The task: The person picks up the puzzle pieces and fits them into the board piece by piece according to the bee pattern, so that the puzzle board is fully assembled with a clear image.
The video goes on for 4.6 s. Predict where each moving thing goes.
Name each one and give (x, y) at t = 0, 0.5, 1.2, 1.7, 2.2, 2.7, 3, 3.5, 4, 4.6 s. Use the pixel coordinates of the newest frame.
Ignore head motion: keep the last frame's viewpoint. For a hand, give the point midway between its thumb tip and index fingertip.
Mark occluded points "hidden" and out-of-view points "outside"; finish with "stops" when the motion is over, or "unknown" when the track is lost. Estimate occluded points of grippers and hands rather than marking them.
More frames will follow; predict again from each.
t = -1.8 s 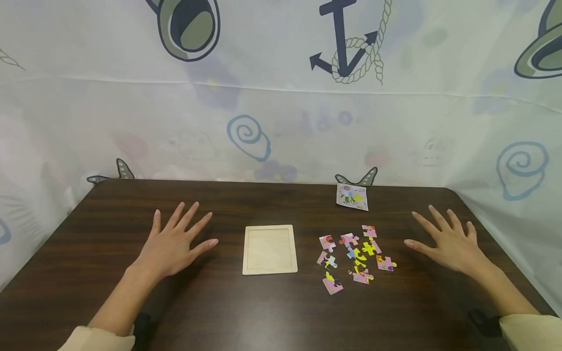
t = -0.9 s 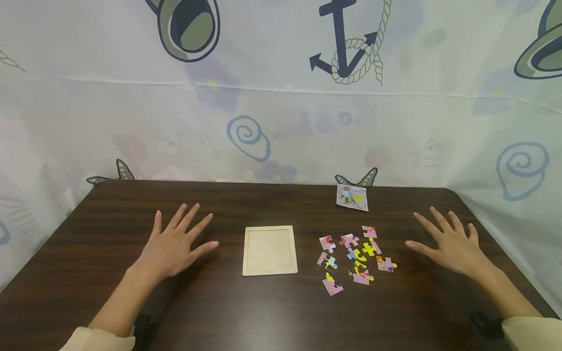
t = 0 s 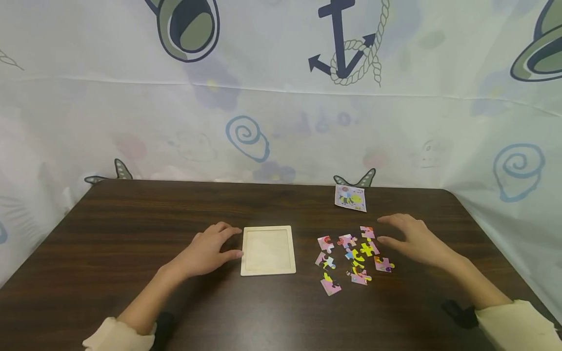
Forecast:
pink corner puzzle piece with red flower: (325, 243) (325, 243) (325, 243) (324, 242) (325, 243) (327, 245) (327, 245) (327, 244) (319, 235) (282, 239)
right hand: (372, 230) (348, 237) (322, 241) (323, 243) (324, 245) (325, 244) (325, 247) (326, 246) (318, 238) (282, 239)

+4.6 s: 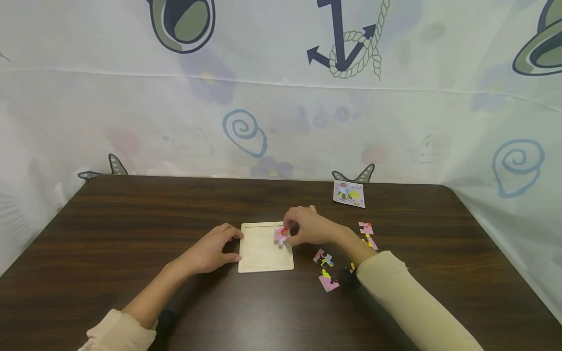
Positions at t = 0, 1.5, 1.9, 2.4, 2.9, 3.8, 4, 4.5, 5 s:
pink corner puzzle piece with red flower: (280, 236) (252, 234) stops
right hand: (280, 236) (250, 234) (249, 234) (251, 230) (270, 226) (341, 232) stops

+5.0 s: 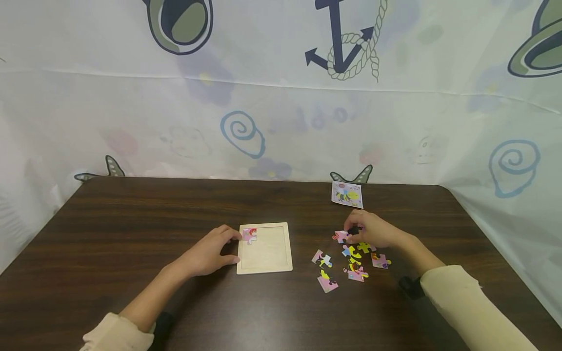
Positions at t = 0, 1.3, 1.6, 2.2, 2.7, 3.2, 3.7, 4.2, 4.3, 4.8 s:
pink edge puzzle piece with red tab: (342, 236) (342, 235) (338, 233) (310, 230) (285, 231) (268, 232) (263, 233) stops
right hand: (339, 237) (340, 236) (336, 234) (309, 231) (284, 231) (267, 234) (261, 235) stops

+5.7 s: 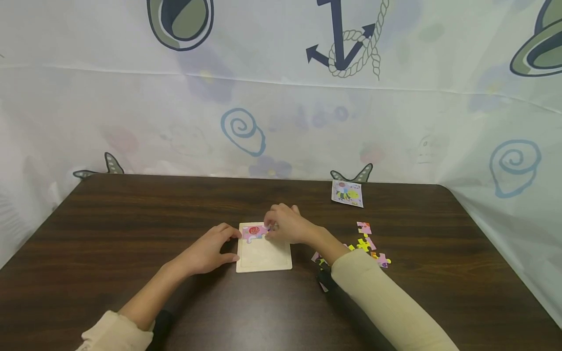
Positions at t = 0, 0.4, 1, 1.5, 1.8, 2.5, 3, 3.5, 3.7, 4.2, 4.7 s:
right hand: (259, 234) (258, 233) (258, 233) (260, 231) (270, 226) (330, 219) (358, 225) stops

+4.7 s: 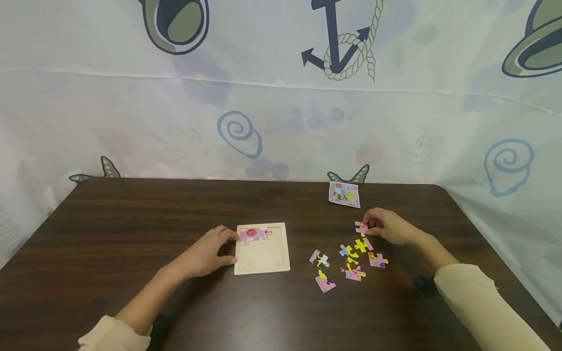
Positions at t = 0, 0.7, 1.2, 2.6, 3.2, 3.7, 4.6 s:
pink corner puzzle piece with yellow tab: (362, 227) (357, 224) (333, 223) (276, 232) stops
right hand: (357, 228) (352, 226) (330, 225) (271, 233) stops

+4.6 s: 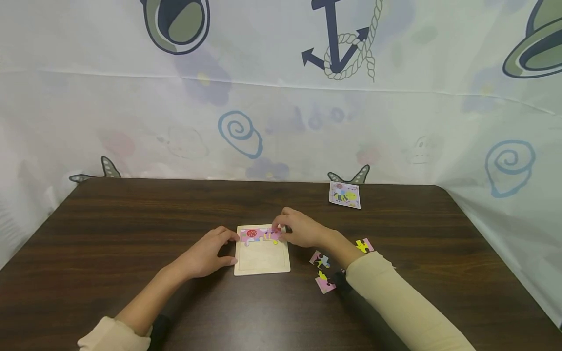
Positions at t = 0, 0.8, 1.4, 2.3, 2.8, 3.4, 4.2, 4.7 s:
right hand: (269, 235) (277, 232) (306, 243) (321, 258) (319, 267) stops

